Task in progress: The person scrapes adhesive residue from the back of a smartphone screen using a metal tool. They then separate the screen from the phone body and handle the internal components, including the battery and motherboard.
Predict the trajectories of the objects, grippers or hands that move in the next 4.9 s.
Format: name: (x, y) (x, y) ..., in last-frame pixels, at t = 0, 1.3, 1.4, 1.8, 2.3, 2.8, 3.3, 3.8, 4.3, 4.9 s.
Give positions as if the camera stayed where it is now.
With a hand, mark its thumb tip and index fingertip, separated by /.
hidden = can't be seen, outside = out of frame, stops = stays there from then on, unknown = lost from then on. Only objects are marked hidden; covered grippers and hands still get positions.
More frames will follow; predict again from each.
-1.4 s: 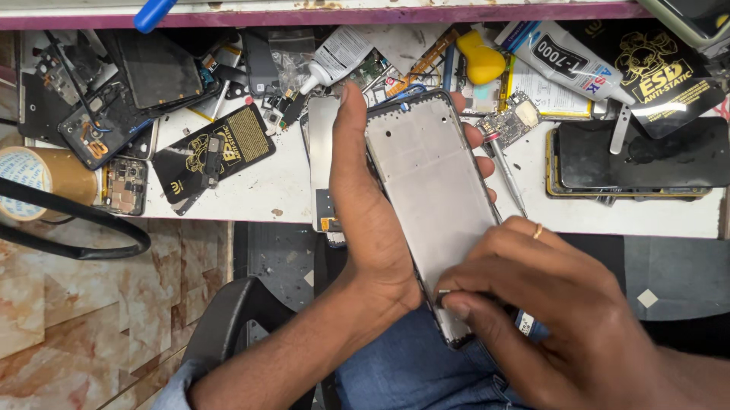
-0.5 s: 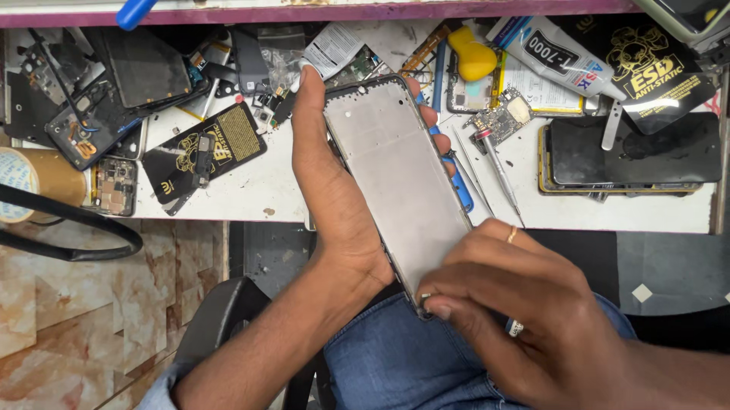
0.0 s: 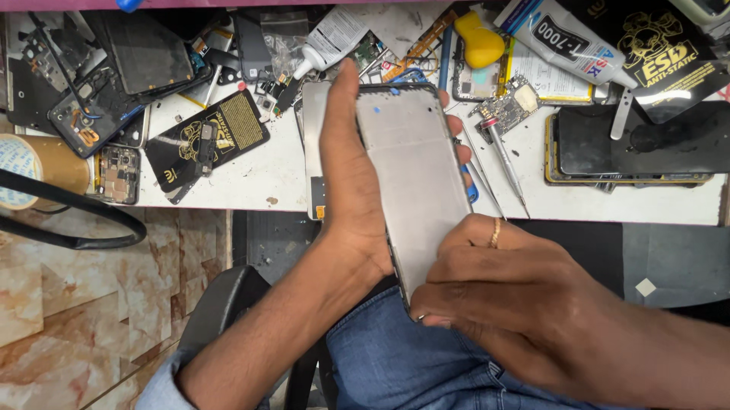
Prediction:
phone body with silver metal plate: (416, 191) (459, 242) (461, 240) (443, 239) (464, 228) (494, 237) (441, 186) (459, 220) (502, 229) (469, 229)
small metal scraper blade: (419, 315) (475, 297) (472, 295) (473, 214) (552, 81) (546, 100) (549, 94) (552, 88) (555, 82) (512, 143)
left hand: (339, 65)/(446, 100) (398, 76)/(505, 131) (399, 77)/(504, 131) (392, 79)/(493, 134) (392, 78)/(520, 130) (384, 94)/(560, 142) (283, 76)/(452, 61) (372, 52)/(511, 88) (452, 133)/(561, 153) (391, 133)/(470, 127)
right hand: (449, 339)/(424, 315) (482, 283)/(461, 282) (479, 284)/(462, 275) (488, 206)/(458, 199) (567, 85)/(541, 87) (563, 77)/(548, 78) (559, 185)/(520, 232) (551, 140)/(578, 172) (566, 89)/(540, 69) (515, 144)/(514, 129)

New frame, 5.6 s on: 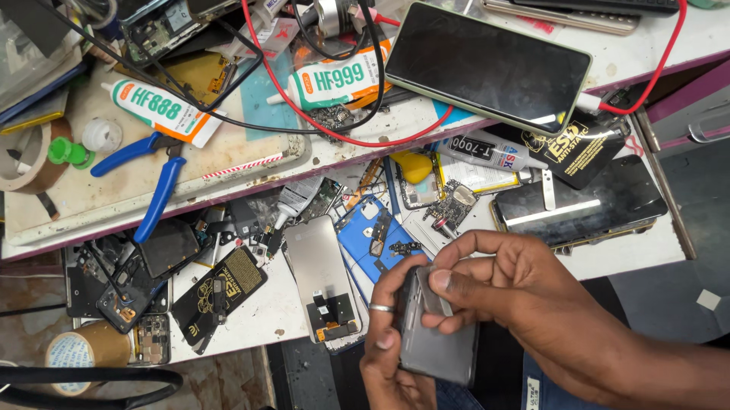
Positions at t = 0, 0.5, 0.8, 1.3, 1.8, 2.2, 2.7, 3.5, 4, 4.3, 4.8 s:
phone body with silver metal plate: (439, 336) (437, 347) (431, 350) (446, 362) (446, 352) (445, 341) (444, 339) (450, 348) (455, 353) (452, 361) (444, 357)
small metal scraper blade: (435, 296) (432, 315) (434, 318) (435, 329) (427, 298) (427, 294) (427, 295) (432, 305) (428, 305) (427, 309) (421, 292)
left hand: (383, 320)/(413, 266) (392, 337)/(409, 274) (407, 344)/(412, 276) (382, 349)/(410, 290) (360, 322)/(403, 278) (368, 325)/(407, 271) (390, 363)/(402, 272) (459, 386)/(407, 280) (416, 352)/(414, 280) (435, 321)/(417, 278) (307, 351)/(416, 279)
right hand: (438, 285)/(434, 290) (442, 299)/(432, 298) (443, 299)/(430, 303) (435, 314)/(430, 307) (434, 289)/(428, 281) (434, 284)/(427, 282) (437, 282)/(426, 284) (440, 293)/(432, 291) (445, 299)/(432, 296) (441, 305)/(437, 300) (434, 294)/(430, 277)

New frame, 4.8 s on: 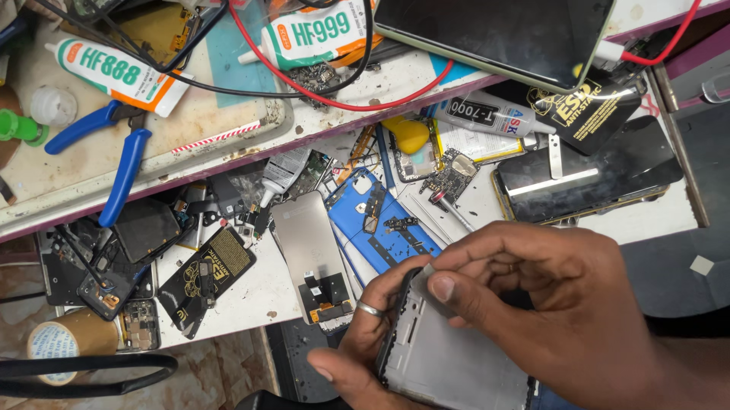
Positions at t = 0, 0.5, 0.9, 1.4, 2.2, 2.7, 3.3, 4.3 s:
phone body with silver metal plate: (454, 355) (460, 352) (428, 347) (438, 340) (447, 368) (451, 382) (459, 377) (452, 353)
small metal scraper blade: (428, 287) (428, 276) (411, 309) (410, 280) (389, 308) (389, 331) hidden (405, 261)
left hand: (303, 354)/(422, 267) (312, 356)/(412, 263) (320, 358)/(414, 254) (315, 337)/(403, 252) (344, 271)/(437, 238) (360, 269)/(424, 265) (376, 256)/(446, 258) (385, 243)/(466, 240)
right hand: (443, 289)/(438, 268) (443, 275)/(438, 259) (423, 316)/(412, 298) (423, 281)/(413, 275) (404, 315)/(393, 307) (410, 339)/(403, 328) (418, 315)/(412, 296) (426, 263)/(414, 241)

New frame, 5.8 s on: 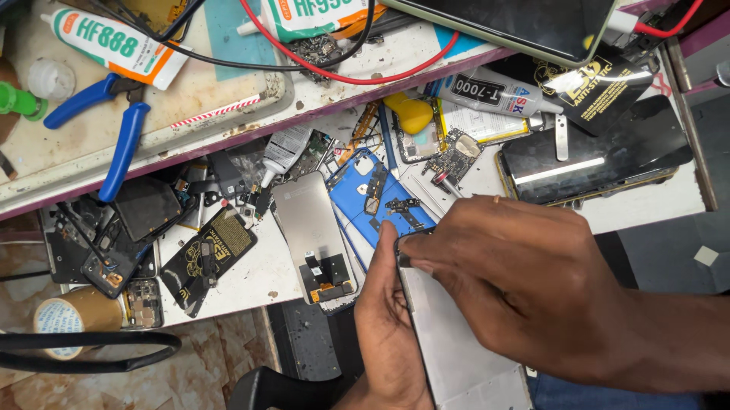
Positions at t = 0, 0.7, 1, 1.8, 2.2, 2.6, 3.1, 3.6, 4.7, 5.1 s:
phone body with silver metal plate: (462, 342) (456, 333) (451, 333) (422, 297) (402, 306) (384, 294) (393, 296) (398, 295) (382, 286) (375, 283)
small metal scraper blade: (404, 260) hidden hidden hidden hidden hidden (382, 346) (386, 344) (383, 345) (385, 363)
left hand: (382, 240)/(434, 233) (377, 247)/(424, 227) (373, 239)/(438, 215) (330, 221)/(447, 197) (306, 222)/(413, 195) (284, 208)/(407, 190) (295, 204)/(408, 186) (299, 201)/(413, 183) (279, 206)/(379, 185) (275, 204)/(373, 183)
right hand: (445, 275)/(421, 246) (438, 285)/(423, 267) (432, 291)/(413, 272) (439, 365)/(419, 324) (415, 378)/(382, 351) (426, 372)/(398, 352) (418, 357)/(399, 335) (414, 352)/(394, 330) (404, 353)/(387, 338) (408, 371)/(399, 360)

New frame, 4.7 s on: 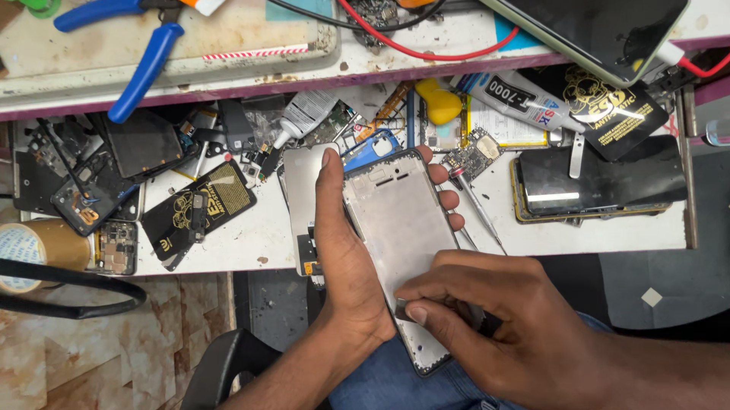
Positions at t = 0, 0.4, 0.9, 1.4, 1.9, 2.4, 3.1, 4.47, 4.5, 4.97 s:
phone body with silver metal plate: (411, 253) (403, 249) (409, 251) (417, 258) (412, 256) (397, 269) (396, 263) (439, 236) (438, 245) (488, 276)
small metal scraper blade: (404, 310) (402, 328) hidden hidden hidden hidden (448, 189) hidden hidden hidden
left hand: (322, 155)/(423, 155) (317, 153)/(416, 152) (329, 153)/(426, 153) (331, 155)/(429, 159) (343, 168)/(434, 174) (298, 154)/(410, 161) (295, 146)/(432, 157) (356, 155)/(435, 191) (376, 160)/(447, 196) (485, 335)/(493, 316)
right hand: (423, 320)/(409, 304) (424, 338)/(417, 326) (415, 327)/(393, 315) (411, 348)/(403, 334) (430, 317)/(427, 310) (476, 190)/(466, 186) (468, 185)/(465, 193) (498, 206)/(533, 195) (504, 209)/(536, 194) (502, 156)/(503, 166)

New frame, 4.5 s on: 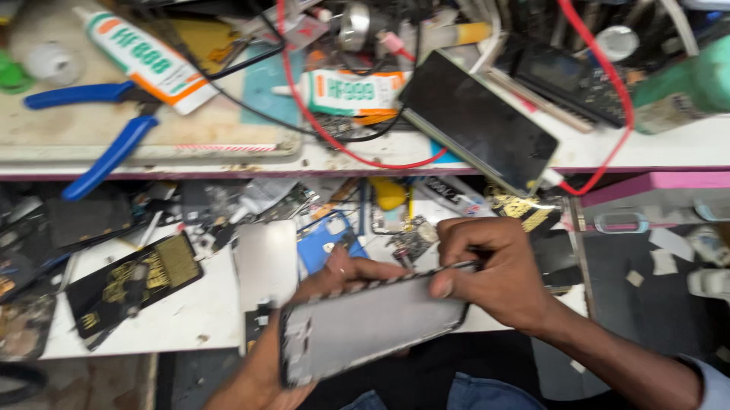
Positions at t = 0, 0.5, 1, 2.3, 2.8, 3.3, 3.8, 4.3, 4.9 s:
phone body with silver metal plate: (376, 325) (421, 352) hidden hidden hidden hidden (353, 349) (308, 323) (349, 333)
phone screen with orange flex cable: (267, 279) (267, 279) (267, 279) (223, 296) (263, 272) (330, 249) (448, 302) (445, 295) (450, 318)
left hand: (322, 247)/(383, 278) outside/(427, 392) outside unknown
right hand: (430, 290)/(455, 277) (427, 243)/(429, 250) (423, 269)/(421, 259) (277, 308)/(292, 310) (327, 250)/(329, 257) (385, 255)/(380, 221) (495, 345)/(463, 302) (522, 309)/(445, 279) outside/(467, 280)

